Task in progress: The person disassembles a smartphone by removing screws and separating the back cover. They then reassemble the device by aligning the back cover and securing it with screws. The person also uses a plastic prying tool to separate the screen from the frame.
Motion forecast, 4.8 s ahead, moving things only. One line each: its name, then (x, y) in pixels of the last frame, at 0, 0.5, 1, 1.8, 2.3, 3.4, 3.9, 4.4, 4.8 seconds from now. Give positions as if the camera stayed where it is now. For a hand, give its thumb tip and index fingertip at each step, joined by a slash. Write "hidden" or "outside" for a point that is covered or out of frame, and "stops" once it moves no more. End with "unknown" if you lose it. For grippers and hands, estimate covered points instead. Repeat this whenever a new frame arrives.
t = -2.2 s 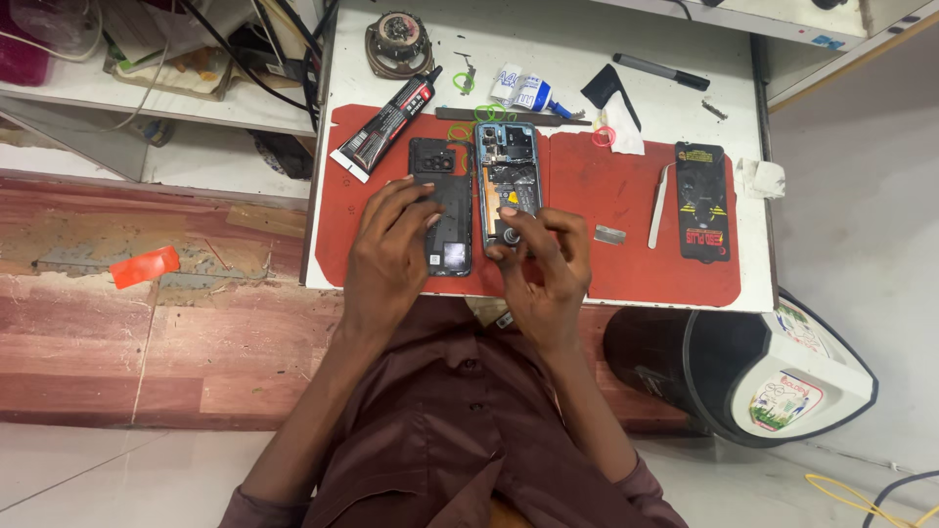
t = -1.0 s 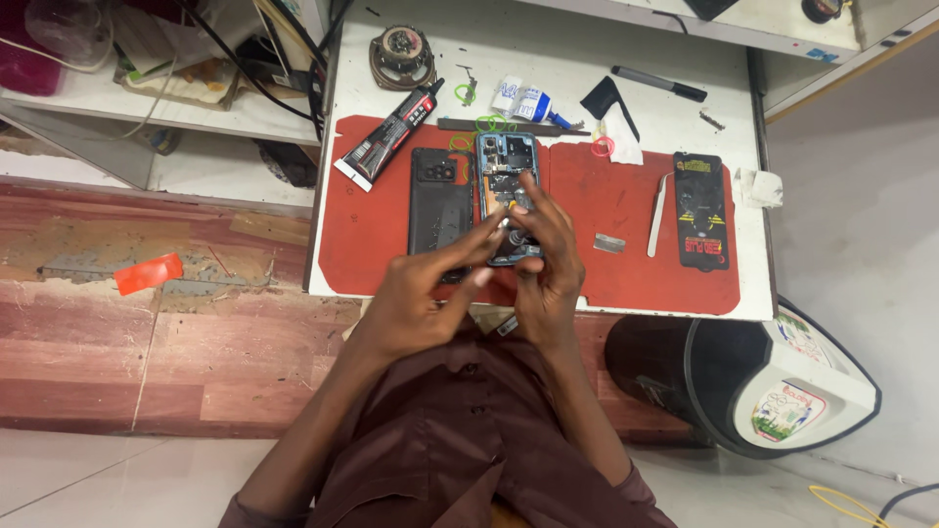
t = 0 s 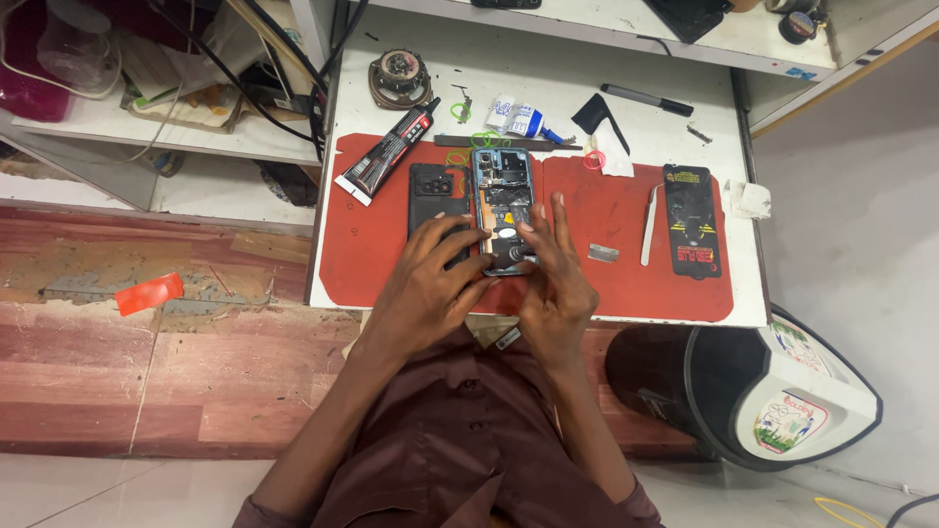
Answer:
silver precision screwdriver: (515, 255) (516, 258) (514, 259) (521, 252) (552, 242) (547, 243) stops
right hand: (538, 261)/(524, 224) (538, 263)/(523, 226) (528, 263)/(519, 229) (530, 269)/(531, 219) (538, 248)/(592, 206) (535, 247)/(585, 203) (535, 245)/(583, 202) (533, 238)/(580, 191) (532, 246)/(573, 199)

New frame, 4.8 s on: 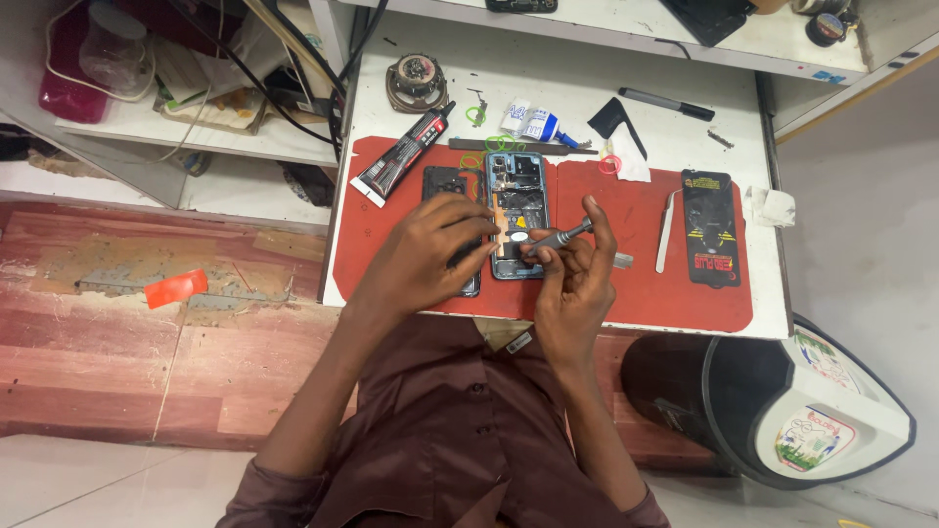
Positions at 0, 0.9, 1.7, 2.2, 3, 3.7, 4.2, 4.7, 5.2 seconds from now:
silver precision screwdriver: (558, 239) (509, 245) (513, 243) (522, 243) (479, 255) (491, 252) (499, 251) (496, 249) (505, 241)
left hand: (490, 247)/(490, 226) (476, 246)/(480, 228) (479, 254)/(484, 233) (478, 259)/(484, 240) (465, 285)/(470, 250) (471, 283)/(470, 261) (476, 289)/(472, 253) (475, 289)/(471, 253) (469, 276)/(468, 259)
right hand: (546, 245)/(589, 199) (488, 255)/(501, 227) (510, 252)/(509, 224) (533, 251)/(529, 213) (497, 256)/(476, 227) (510, 254)/(506, 214) (527, 247)/(505, 212) (516, 251)/(507, 209) (500, 245)/(529, 197)

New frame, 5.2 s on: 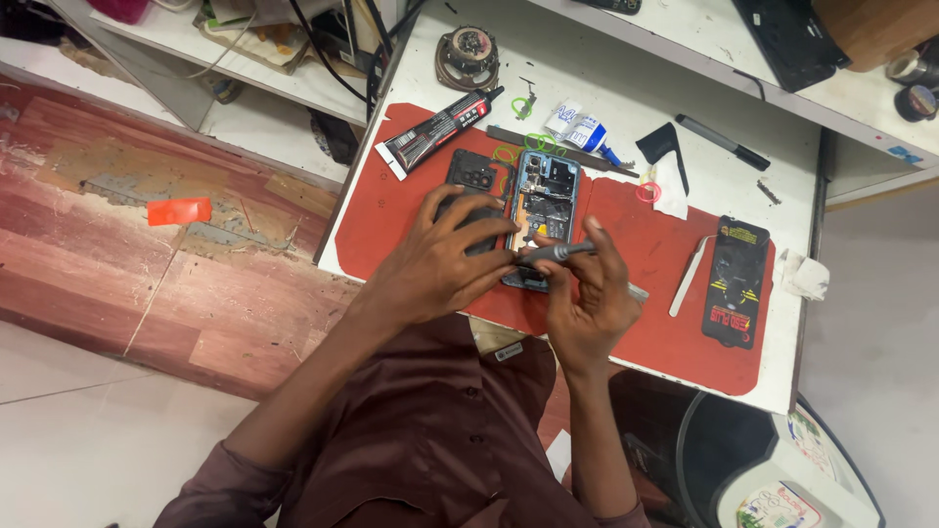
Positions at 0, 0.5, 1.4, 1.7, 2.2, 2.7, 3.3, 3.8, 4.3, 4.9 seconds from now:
silver precision screwdriver: (556, 252) (585, 239) (563, 242) (561, 244) (559, 260) (556, 252) (548, 267) hidden hidden hidden
left hand: (506, 276)/(509, 259) (486, 234)/(471, 224) (463, 182)/(452, 180) (480, 205)/(471, 200) (549, 264)/(562, 246) (558, 273)/(560, 225) (551, 292)/(522, 269) (550, 258)/(575, 250) (558, 263)/(568, 254) (549, 266)/(565, 258)
right hand: (549, 254)/(594, 213) (576, 242)/(611, 201) (548, 248)/(563, 222) (574, 254)/(564, 222) (588, 287)/(554, 234) (585, 281)/(553, 232) (585, 271)/(550, 242) (601, 269)/(564, 237) (595, 264)/(569, 230) (594, 271)/(563, 241)

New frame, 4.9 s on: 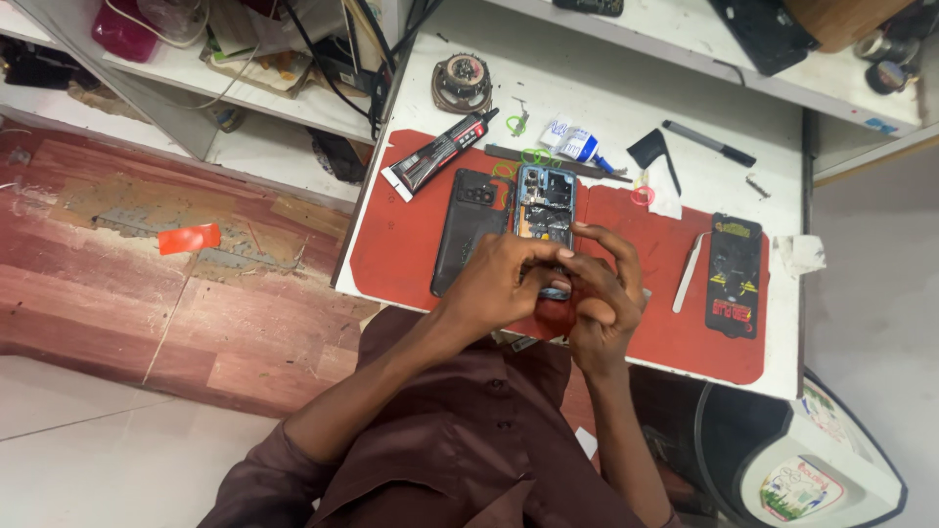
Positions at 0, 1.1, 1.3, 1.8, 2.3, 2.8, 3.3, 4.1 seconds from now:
left hand: (554, 274)/(568, 265) (548, 265)/(574, 256) (567, 271)/(568, 248) (542, 258)/(574, 244) (557, 270)/(564, 243) (523, 247)/(535, 240) (522, 255)/(527, 240) (528, 304)/(525, 271)
right hand: (597, 276)/(565, 250) (590, 281)/(567, 244) (601, 273)/(576, 233) (596, 266)/(568, 236) (596, 266)/(566, 235) (551, 270)/(568, 235) (566, 265)/(571, 230) (559, 264)/(579, 220)

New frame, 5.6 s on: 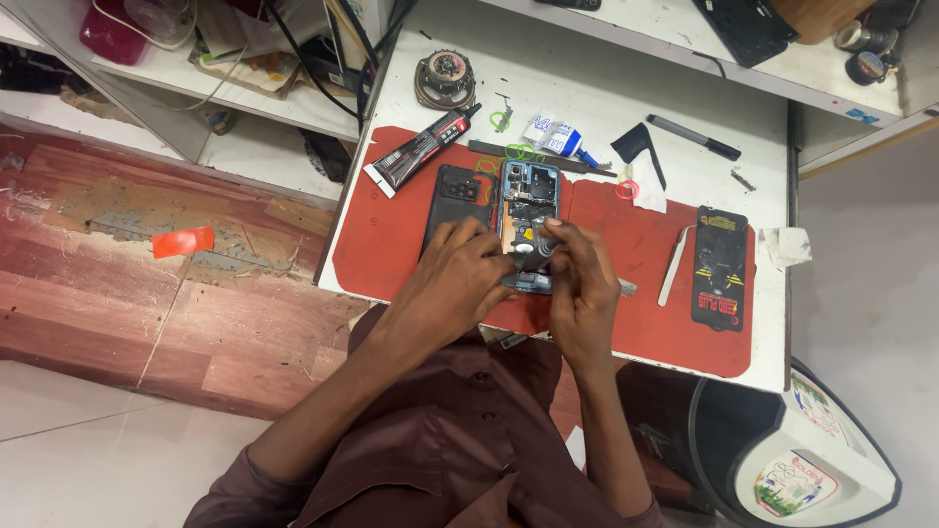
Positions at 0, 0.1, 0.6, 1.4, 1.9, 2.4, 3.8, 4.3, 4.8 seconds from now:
silver precision screwdriver: (543, 239) (544, 239) (544, 246) (568, 247) stops
left hand: (511, 295)/(508, 271) (510, 295)/(509, 263) (513, 293)/(516, 253) (514, 294)/(514, 261) (517, 290)/(513, 263) (515, 291)/(513, 264) (514, 289)/(512, 265) (511, 301)/(500, 285) (510, 293)/(504, 279)
right hand: (555, 257)/(552, 225) (540, 263)/(551, 226) (550, 266)/(551, 229) (547, 259)/(595, 210) (542, 256)/(589, 203) (551, 249)/(600, 197) (553, 251)/(602, 198) (551, 254)/(599, 199) (550, 255)/(589, 204)

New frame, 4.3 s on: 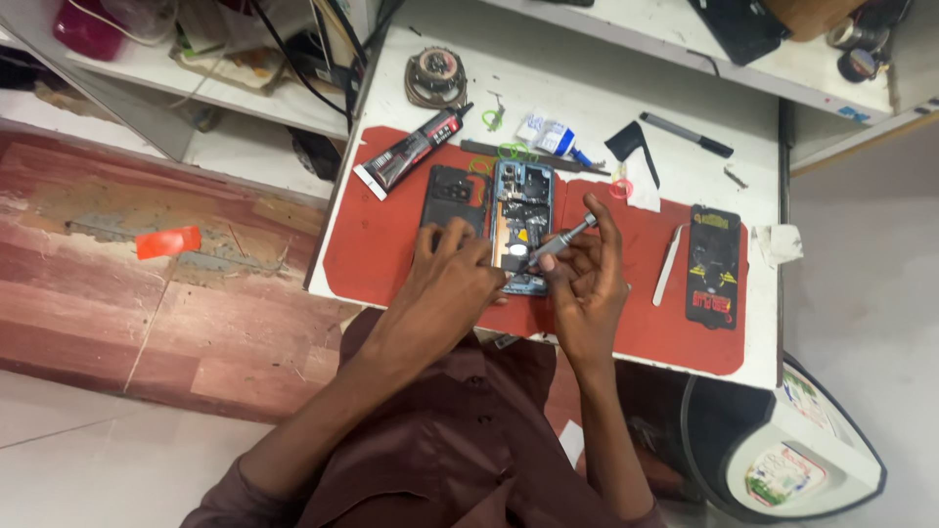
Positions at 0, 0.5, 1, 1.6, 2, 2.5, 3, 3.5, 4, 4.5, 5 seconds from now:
open blue smartphone: (521, 227) (521, 227) (521, 227) (521, 227) (521, 227) (521, 227) (521, 227) (521, 227) (519, 221) (522, 219) (558, 199)
silver precision screwdriver: (559, 242) (557, 242) (557, 265) (556, 251) (553, 258) (547, 245) (596, 255) (621, 221) (607, 243) stops
left hand: (504, 302)/(493, 285) (503, 293)/(497, 279) (500, 302)/(500, 281) (499, 296)/(494, 277) (501, 299)/(500, 271) (499, 294)/(499, 272) (510, 278)/(502, 263) (451, 241)/(441, 226) (443, 235)/(434, 220) stops
right hand: (545, 253)/(593, 197) (543, 254)/(583, 203) (555, 259)/(555, 232) (557, 268)/(560, 227) (569, 269)/(566, 226) (548, 267)/(565, 226) (586, 257)/(651, 221) (605, 228)/(631, 196) (490, 239)/(541, 201) (489, 255)/(523, 206) (549, 234)/(563, 212)

